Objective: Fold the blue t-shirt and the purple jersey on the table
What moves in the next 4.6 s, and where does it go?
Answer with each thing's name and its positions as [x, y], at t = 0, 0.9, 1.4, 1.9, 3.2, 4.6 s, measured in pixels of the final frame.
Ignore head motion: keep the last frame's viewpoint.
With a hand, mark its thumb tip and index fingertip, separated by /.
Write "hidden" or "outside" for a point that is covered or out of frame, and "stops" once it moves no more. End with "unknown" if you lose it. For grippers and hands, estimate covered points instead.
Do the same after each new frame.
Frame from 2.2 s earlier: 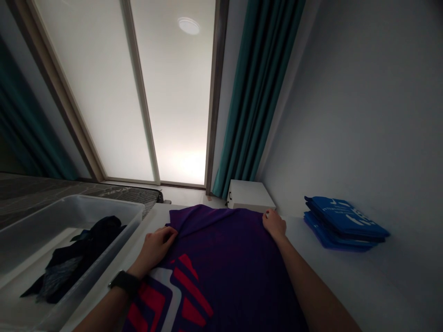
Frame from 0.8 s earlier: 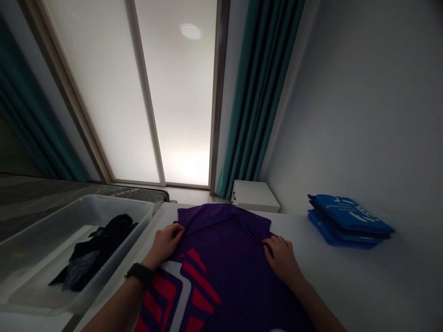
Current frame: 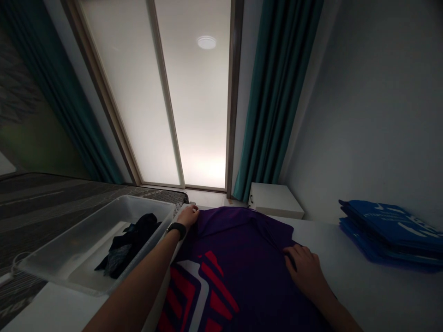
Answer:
purple jersey with red and white pattern: [239, 272] [239, 272] [238, 273] [241, 275] [242, 275] [245, 262]
left hand: [198, 211]/[198, 210] [203, 227]/[208, 224] [203, 235]/[206, 233] [204, 234]/[207, 234] [205, 233]/[207, 234] [201, 188]/[199, 187]
right hand: [287, 256]/[283, 254] [287, 256]/[283, 253] [287, 256]/[283, 253] [296, 249]/[290, 242] [288, 229]/[287, 227] [302, 203]/[299, 201]

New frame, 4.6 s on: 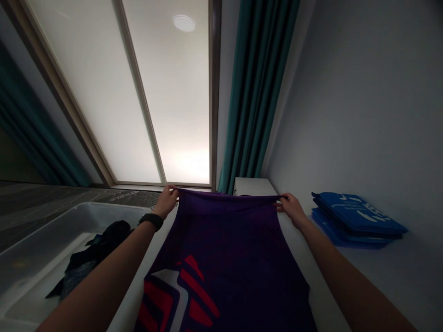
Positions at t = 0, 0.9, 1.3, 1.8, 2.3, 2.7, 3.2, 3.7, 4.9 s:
purple jersey with red and white pattern: [227, 263] [227, 273] [226, 271] [226, 273] [227, 271] [227, 272] [227, 272] [226, 272] [229, 269]
left hand: [179, 190]/[177, 189] [176, 223]/[175, 222] [174, 222]/[174, 223] [177, 233]/[178, 234] [174, 234]/[176, 236] [172, 230]/[172, 234] [172, 229]/[172, 231] [170, 222]/[172, 222] [182, 208]/[181, 211]
right hand: [280, 198]/[278, 196] [285, 232]/[281, 227] [287, 233]/[282, 232] [280, 238]/[279, 238] [283, 237]/[281, 238] [286, 241]/[285, 241] [292, 237]/[286, 234] [287, 235]/[289, 237] [286, 236]/[287, 235]

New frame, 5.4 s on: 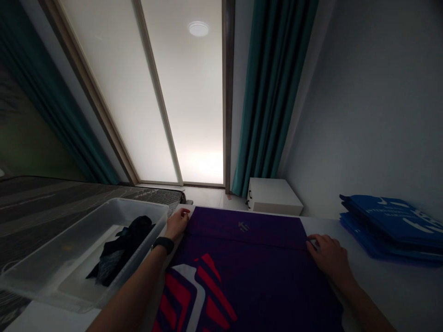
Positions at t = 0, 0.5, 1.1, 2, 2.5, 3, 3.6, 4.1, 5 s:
left hand: [186, 214]/[189, 213] [187, 225]/[189, 223] [189, 227]/[188, 221] [190, 227]/[187, 231] [190, 226]/[189, 223] [189, 225]/[188, 222] [188, 225]/[187, 223] [188, 225]/[188, 222] [188, 214]/[189, 215]
right hand: [309, 241]/[309, 241] [313, 240]/[313, 244] [312, 242]/[316, 247] [312, 243]/[314, 249] [312, 244]/[314, 250] [313, 241]/[312, 237] [314, 245]/[308, 237] [302, 242]/[296, 232] [291, 250]/[290, 234]

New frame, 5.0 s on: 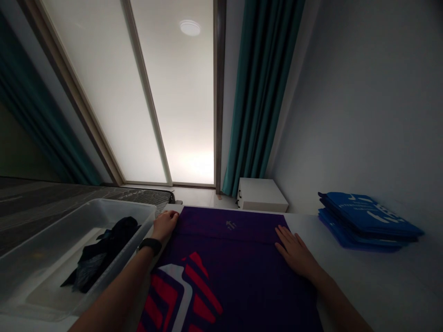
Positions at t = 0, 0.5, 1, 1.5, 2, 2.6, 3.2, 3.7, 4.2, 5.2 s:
left hand: [177, 214]/[179, 215] [186, 204]/[185, 209] [187, 204]/[183, 203] [257, 239]/[256, 223] [256, 238]/[256, 225] [256, 238]/[256, 226] [256, 237]/[256, 225] [256, 237]/[254, 225] [256, 238]/[253, 223] [245, 257]/[244, 257]
right hand: [277, 245]/[276, 230] [276, 245]/[276, 231] [276, 246]/[276, 230] [276, 244]/[276, 230] [280, 238]/[277, 229] [289, 218]/[285, 218] [284, 214]/[284, 218] [281, 216]/[279, 211] [260, 226]/[263, 215] [260, 229]/[263, 217]

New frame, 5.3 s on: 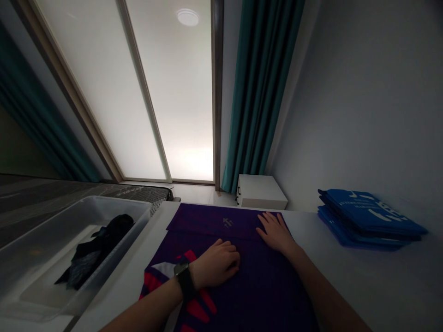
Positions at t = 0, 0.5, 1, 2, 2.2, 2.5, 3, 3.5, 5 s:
left hand: [238, 270]/[237, 270] [231, 321]/[234, 314] [236, 310]/[232, 311] [236, 311]/[229, 314] [233, 296]/[232, 298] [246, 297]/[252, 287] [229, 312]/[229, 312] [239, 312]/[234, 309] [209, 264]/[211, 268]
right hand: [258, 228]/[258, 216] [262, 249]/[260, 248] [266, 257]/[257, 254] [265, 255]/[256, 256] [264, 253]/[256, 250] [263, 253]/[254, 246] [265, 252]/[264, 254] [264, 253]/[262, 255] [262, 257]/[263, 261]

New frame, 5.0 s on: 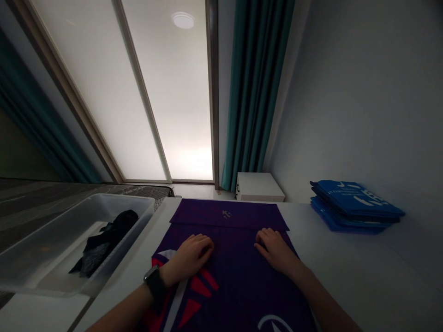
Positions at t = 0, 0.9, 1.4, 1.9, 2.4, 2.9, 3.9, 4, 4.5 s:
left hand: [210, 248]/[212, 252] [213, 220]/[218, 207] [229, 218]/[231, 208] [229, 219]/[231, 208] [229, 219]/[232, 208] [208, 211]/[208, 203] [184, 200]/[190, 200] [184, 200]/[190, 200] [183, 200]/[185, 201]
right hand: [258, 242]/[259, 246] [243, 228]/[241, 215] [231, 215]/[230, 205] [240, 214]/[242, 204] [253, 214]/[256, 204] [253, 214]/[256, 204] unknown

